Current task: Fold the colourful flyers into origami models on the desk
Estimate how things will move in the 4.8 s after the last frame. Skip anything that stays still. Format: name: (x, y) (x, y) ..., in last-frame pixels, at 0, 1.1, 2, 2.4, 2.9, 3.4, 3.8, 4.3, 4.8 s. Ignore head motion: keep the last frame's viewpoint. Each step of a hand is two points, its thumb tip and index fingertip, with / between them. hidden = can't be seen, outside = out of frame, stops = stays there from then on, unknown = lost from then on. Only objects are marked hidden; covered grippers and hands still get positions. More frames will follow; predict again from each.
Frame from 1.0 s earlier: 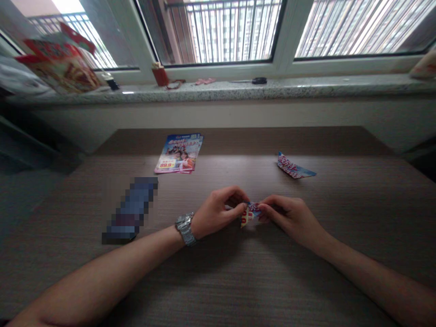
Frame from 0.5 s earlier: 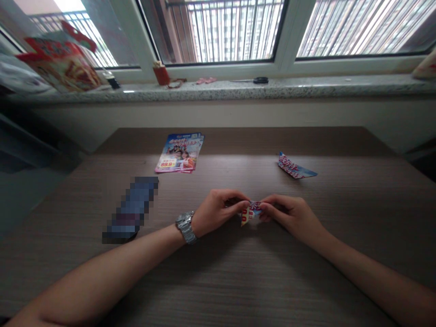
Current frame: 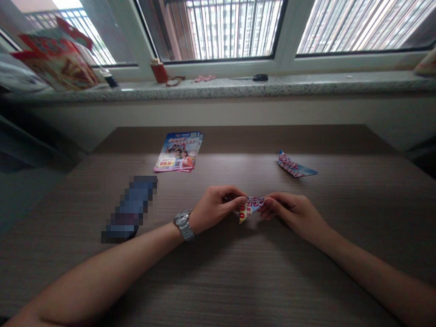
colourful flyer origami piece: (250, 206) (253, 209) (252, 207) (254, 205) (257, 216) (259, 207) (258, 208) (257, 210) (258, 203)
left hand: (247, 201)/(248, 202) (249, 205)/(249, 204) (252, 208)/(252, 200) (250, 204)/(250, 204) (253, 213)/(255, 212) (253, 207)/(254, 202) (252, 207)/(252, 205) (251, 208)/(252, 206) (250, 203)/(249, 201)
right hand: (265, 201)/(261, 209) (259, 211)/(259, 214) (261, 204)/(262, 209) (262, 204)/(262, 210) (258, 211)/(259, 213) (264, 201)/(263, 205) (263, 203)/(262, 207) (261, 206)/(260, 211) (266, 199)/(266, 205)

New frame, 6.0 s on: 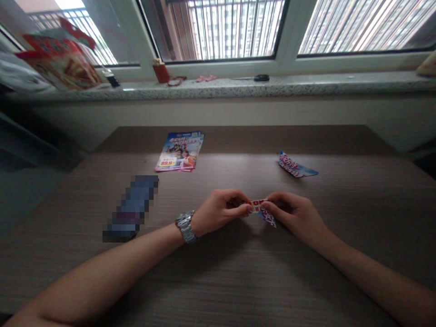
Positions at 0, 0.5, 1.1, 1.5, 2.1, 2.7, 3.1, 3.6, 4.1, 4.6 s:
colourful flyer origami piece: (261, 209) (261, 206) (264, 202) (257, 197) (260, 197) (255, 200) (255, 200) (261, 197) (257, 196) (253, 197)
left hand: (254, 209)/(251, 210) (254, 208)/(251, 209) (252, 206)/(249, 213) (248, 201)/(244, 211) (249, 214)/(262, 201) (251, 221)/(259, 201) (249, 225)/(259, 205) (248, 225)/(261, 205) (250, 228)/(260, 204) (248, 225)/(257, 202)
right hand: (263, 205)/(263, 209) (256, 215)/(256, 216) (262, 210)/(262, 214) (265, 204)/(260, 202) (269, 198)/(263, 195) (259, 217)/(252, 189) (259, 221)/(252, 190) (271, 215)/(265, 187) (270, 216)/(261, 188) unknown

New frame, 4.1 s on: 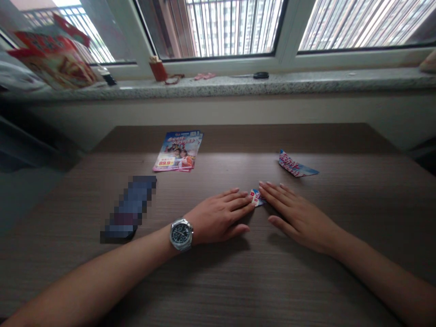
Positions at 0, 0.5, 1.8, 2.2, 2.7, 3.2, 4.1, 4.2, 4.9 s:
left hand: (250, 230)/(259, 205) (247, 227)/(256, 203) (245, 223)/(256, 207) (246, 229)/(257, 210) (244, 226)/(255, 210) (244, 215)/(251, 196) (244, 207)/(251, 199) (245, 208)/(252, 200) (245, 205)/(246, 203)

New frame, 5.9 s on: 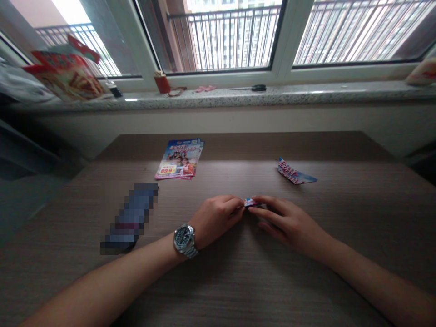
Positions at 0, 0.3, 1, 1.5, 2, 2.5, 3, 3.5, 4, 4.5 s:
colourful flyer origami piece: (249, 203) (249, 205) (249, 201) (253, 208) (253, 207) (255, 206) (254, 211) (253, 219) (253, 215) (254, 210)
left hand: (242, 211)/(245, 209) (239, 207)/(243, 206) (244, 212)/(251, 205) (245, 214)/(249, 211) (246, 216)/(248, 215) (245, 214)/(249, 211) (249, 215)/(252, 207) (255, 218)/(255, 214) (252, 212)/(250, 210) (250, 212)/(244, 213)
right hand: (264, 223)/(250, 211) (265, 222)/(251, 211) (262, 225)/(248, 211) (267, 217)/(258, 211) (264, 221)/(254, 214) (265, 218)/(259, 215) (264, 216)/(261, 205) (259, 223)/(254, 219) (257, 224)/(257, 220) (261, 216)/(254, 213)

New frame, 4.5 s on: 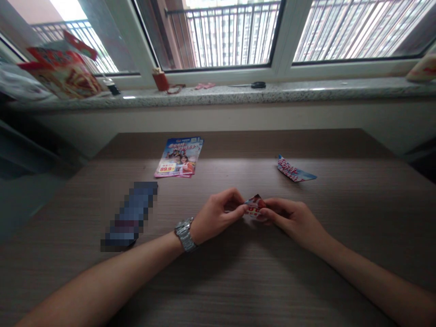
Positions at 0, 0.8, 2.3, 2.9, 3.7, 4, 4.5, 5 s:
colourful flyer origami piece: (253, 207) (253, 213) (252, 213) (252, 222) (253, 215) (254, 220) (254, 218) (256, 213)
left hand: (250, 209)/(244, 209) (248, 212)/(246, 214) (248, 211)/(246, 215) (252, 215)/(250, 216) (250, 211)/(249, 209) (253, 215)/(252, 215) (250, 213)/(247, 217) (251, 215)/(252, 213)
right hand: (261, 213)/(254, 210) (263, 216)/(254, 215) (261, 216)/(256, 216) (259, 222)/(256, 227) (261, 216)/(260, 222) (260, 219)/(261, 226) (261, 217)/(258, 219) (264, 215)/(257, 215)

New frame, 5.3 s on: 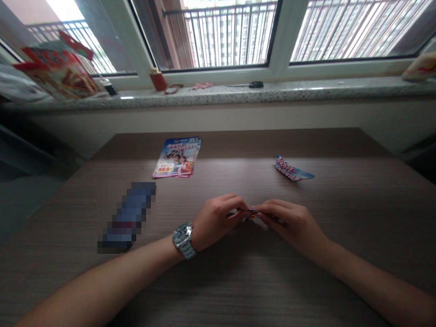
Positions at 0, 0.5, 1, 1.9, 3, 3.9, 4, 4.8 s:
colourful flyer origami piece: (252, 213) (251, 202) (252, 201) (252, 204) stops
left hand: (246, 214)/(246, 215) (240, 199)/(240, 197) (234, 200)/(239, 199) (236, 207)/(246, 206) (243, 211)/(240, 211) (244, 215)/(245, 214) (245, 217)/(245, 214) (241, 206)/(244, 204)
right hand: (261, 217)/(252, 215) (269, 201)/(261, 197) (271, 203)/(266, 203) (264, 212)/(260, 210) (264, 213)/(256, 211) (260, 213)/(256, 214) (259, 214)/(255, 214) (259, 209)/(255, 207)

